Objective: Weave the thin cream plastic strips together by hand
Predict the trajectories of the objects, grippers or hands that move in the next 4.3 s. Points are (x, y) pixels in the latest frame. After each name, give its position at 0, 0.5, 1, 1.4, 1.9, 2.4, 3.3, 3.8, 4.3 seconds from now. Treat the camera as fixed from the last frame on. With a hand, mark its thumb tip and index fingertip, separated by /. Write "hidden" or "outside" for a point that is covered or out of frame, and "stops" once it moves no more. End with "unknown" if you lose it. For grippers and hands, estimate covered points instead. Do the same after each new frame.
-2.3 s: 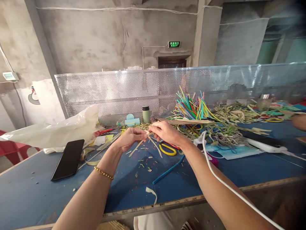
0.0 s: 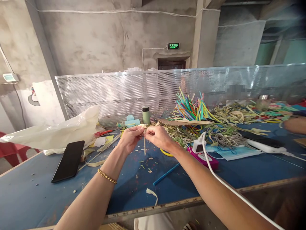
left hand: (147, 128)/(145, 130) (146, 128)/(145, 129) (146, 130)/(145, 131) (148, 132)/(151, 131) (149, 129)/(149, 130) (150, 129)/(150, 130) (153, 133)/(153, 134) (153, 132)/(154, 132) (151, 129)/(150, 132)
right hand: (147, 136)/(149, 139) (148, 125)/(149, 128) (148, 128)/(150, 130) (148, 128)/(149, 129) (147, 126)/(149, 128) (146, 126)/(148, 129) (149, 125)/(151, 126) (148, 124)/(149, 125) (150, 121)/(151, 125)

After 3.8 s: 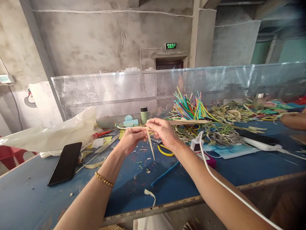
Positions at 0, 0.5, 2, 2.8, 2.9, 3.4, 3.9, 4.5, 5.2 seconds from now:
woven cream plastic strips: (147, 131) (145, 130) (143, 130) (143, 129) (143, 129) (144, 130) (142, 129) stops
left hand: (150, 132)/(151, 132) (148, 129)/(148, 132) (143, 126)/(139, 130) (142, 125)/(139, 128) (143, 125)/(139, 128) (145, 126)/(144, 129) (145, 125)/(142, 128) (143, 126)/(141, 124) (141, 124)/(141, 126)
right hand: (146, 124)/(147, 125) (147, 121)/(149, 125) (144, 127)/(145, 128) (145, 126)/(146, 126) (145, 125)/(145, 125) (145, 125)/(147, 129) (147, 122)/(148, 124) (144, 129)/(147, 135) (144, 131)/(147, 136)

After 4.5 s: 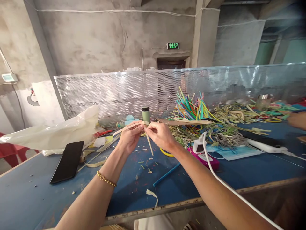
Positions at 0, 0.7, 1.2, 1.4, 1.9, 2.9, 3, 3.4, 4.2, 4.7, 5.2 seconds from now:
left hand: (145, 126)/(143, 124) (143, 124)/(143, 125) (143, 123)/(145, 124) (147, 125)/(148, 126) (145, 124)/(142, 132) (147, 122)/(145, 129) (147, 122)/(146, 130) (147, 124)/(143, 131) (145, 125)/(142, 129) (144, 125)/(140, 131) (147, 125)/(144, 129)
right hand: (146, 129)/(149, 135) (146, 131)/(149, 136) (146, 131)/(149, 136) (148, 129)/(150, 135) (147, 134)/(151, 138) (147, 126)/(148, 128) (147, 126)/(148, 128) (147, 126)/(147, 129) (144, 132)/(147, 139) (145, 137)/(147, 141) (147, 126)/(147, 125)

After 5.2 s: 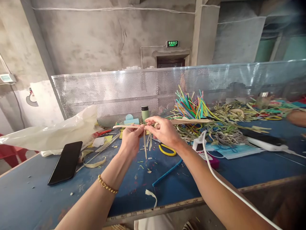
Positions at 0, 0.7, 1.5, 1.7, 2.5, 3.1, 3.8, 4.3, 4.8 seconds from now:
right hand: (145, 125)/(146, 124) (146, 125)/(149, 128) (146, 126)/(148, 129) (147, 128)/(149, 131) (149, 127)/(149, 129) stops

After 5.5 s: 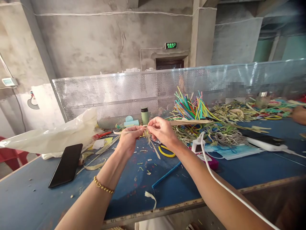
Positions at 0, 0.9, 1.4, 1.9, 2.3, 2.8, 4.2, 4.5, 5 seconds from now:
woven cream plastic strips: (146, 131) (148, 138) (153, 145) (149, 138) (145, 142) (146, 144) (141, 165) (144, 182) (139, 193)
left hand: (147, 129)/(146, 131) (152, 140)/(150, 140) (157, 146)/(153, 144) (152, 142)/(150, 142) (148, 141)/(146, 146) (148, 143)/(147, 147) (142, 158)/(140, 159) (144, 177)/(143, 182) (141, 189)/(140, 192)
right hand: (147, 128)/(149, 126) (149, 134)/(151, 136) (144, 137)/(143, 134) (147, 128)/(149, 129) (151, 142)/(146, 144) (152, 147)/(146, 148) (147, 186)/(146, 182) (158, 214)/(149, 216) (152, 202)/(141, 202)

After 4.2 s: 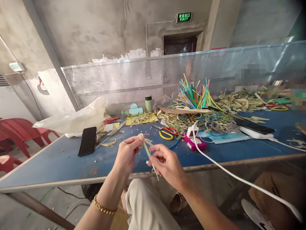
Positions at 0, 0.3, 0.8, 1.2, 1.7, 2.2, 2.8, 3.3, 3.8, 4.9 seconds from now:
woven cream plastic strips: (145, 143) (147, 154) (144, 160) (147, 159) (145, 159) (146, 157) (135, 154) (141, 156) stops
left hand: (146, 138)/(145, 140) (147, 152)/(146, 155) (144, 158)/(144, 160) (147, 161)/(147, 163) (146, 162)/(146, 164) (146, 159)/(145, 163) (135, 152)/(133, 158) (142, 155)/(140, 163) (142, 155)/(140, 162) (144, 163)/(144, 167)
right hand: (149, 157)/(149, 155) (155, 171)/(150, 173) (152, 165)/(145, 164) (151, 155)/(149, 155) (150, 151)/(147, 151) (149, 150)/(149, 150) (151, 160)/(147, 158) (152, 156)/(152, 156) (146, 150)/(147, 150) (136, 143)/(135, 145)

